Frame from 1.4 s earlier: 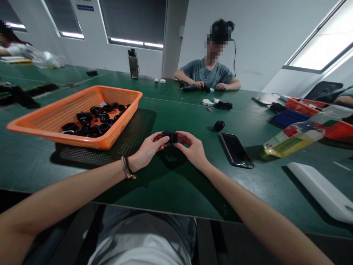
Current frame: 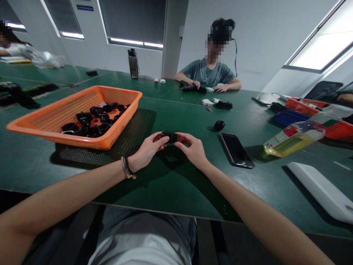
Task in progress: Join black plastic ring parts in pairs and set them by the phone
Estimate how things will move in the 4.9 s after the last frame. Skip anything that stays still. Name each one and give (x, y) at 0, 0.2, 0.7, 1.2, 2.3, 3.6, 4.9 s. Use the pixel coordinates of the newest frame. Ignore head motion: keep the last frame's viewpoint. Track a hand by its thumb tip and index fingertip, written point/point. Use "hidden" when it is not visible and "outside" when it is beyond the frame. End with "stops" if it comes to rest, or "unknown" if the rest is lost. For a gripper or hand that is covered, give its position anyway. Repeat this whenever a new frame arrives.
left hand: (170, 139)/(168, 135) (170, 139)/(167, 135) (169, 139)/(168, 136) (170, 139)/(168, 135) (170, 143)/(172, 132) (169, 145)/(171, 136) (168, 146)/(171, 136)

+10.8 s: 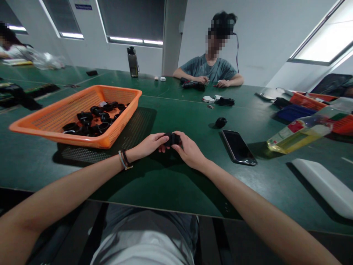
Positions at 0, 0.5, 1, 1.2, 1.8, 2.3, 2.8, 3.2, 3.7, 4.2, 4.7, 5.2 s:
black plastic ring assembly: (173, 139) (174, 141) (175, 142) (174, 143) (172, 142) (172, 142) (172, 143) (175, 145) stops
left hand: (171, 137)/(169, 143) (173, 140)/(170, 145) (171, 141)/(171, 149) (175, 146)/(171, 150) (174, 148)/(170, 148) (172, 150)/(170, 144) (172, 151)/(171, 143) (177, 146)/(175, 149) (179, 153)/(175, 153) (179, 156)/(177, 148) (178, 158)/(176, 147) (181, 149)/(176, 151)
right hand: (173, 145)/(170, 135) (169, 147)/(170, 136) (171, 151)/(171, 137) (170, 150)/(171, 138) (171, 145)/(172, 138) (171, 143)/(171, 140) (172, 140)/(172, 142) (181, 140)/(177, 144) (184, 140)/(179, 145) (185, 139)/(181, 145) (185, 139)/(181, 146) (184, 139)/(178, 144)

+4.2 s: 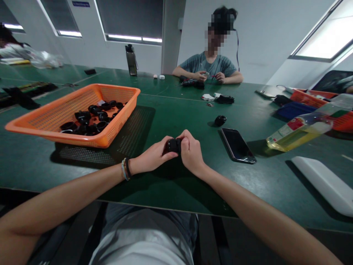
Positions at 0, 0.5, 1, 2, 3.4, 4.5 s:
black plastic ring assembly: (174, 146) (173, 146) (173, 144) (173, 147) (170, 139) (172, 137)
left hand: (178, 155)/(176, 146) (177, 156)/(175, 146) (180, 148)/(174, 149) (178, 154)/(174, 151) (163, 130)/(167, 140) (169, 125)/(170, 142)
right hand: (183, 138)/(179, 144) (184, 137)/(180, 144) (182, 138)/(177, 142) (183, 140)/(179, 145) (177, 132)/(174, 137) (179, 130)/(174, 134)

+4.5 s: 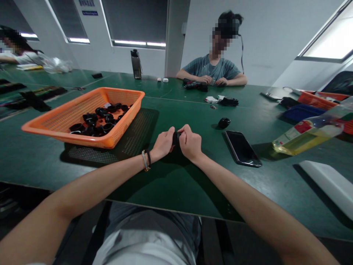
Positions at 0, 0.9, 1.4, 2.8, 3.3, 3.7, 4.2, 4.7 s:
left hand: (172, 127)/(174, 144) (169, 133)/(173, 141) (170, 130)/(172, 140) (173, 133)/(176, 143) (171, 139)/(173, 140) (169, 133)/(173, 143) (172, 133)/(172, 140) (174, 129)/(176, 143)

